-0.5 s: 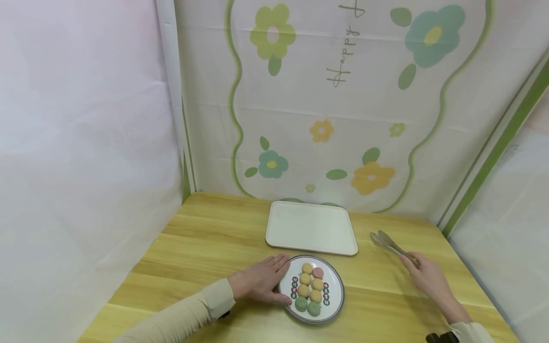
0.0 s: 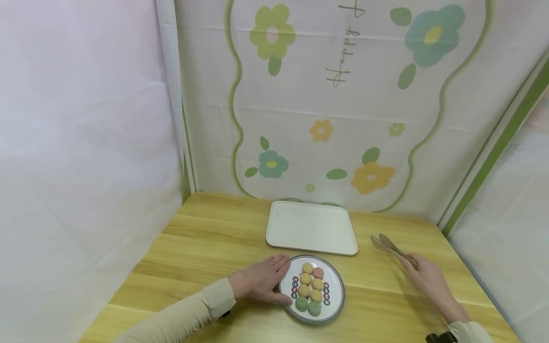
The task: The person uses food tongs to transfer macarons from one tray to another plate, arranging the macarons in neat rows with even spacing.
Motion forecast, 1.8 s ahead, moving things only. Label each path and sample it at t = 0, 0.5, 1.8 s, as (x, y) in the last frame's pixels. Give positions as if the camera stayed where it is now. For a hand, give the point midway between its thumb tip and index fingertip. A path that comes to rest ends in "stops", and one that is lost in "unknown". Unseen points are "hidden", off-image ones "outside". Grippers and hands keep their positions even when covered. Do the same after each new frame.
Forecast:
metal food tongs: (395, 252) (395, 257) (396, 268)
right hand: (406, 261) (403, 269) (403, 275)

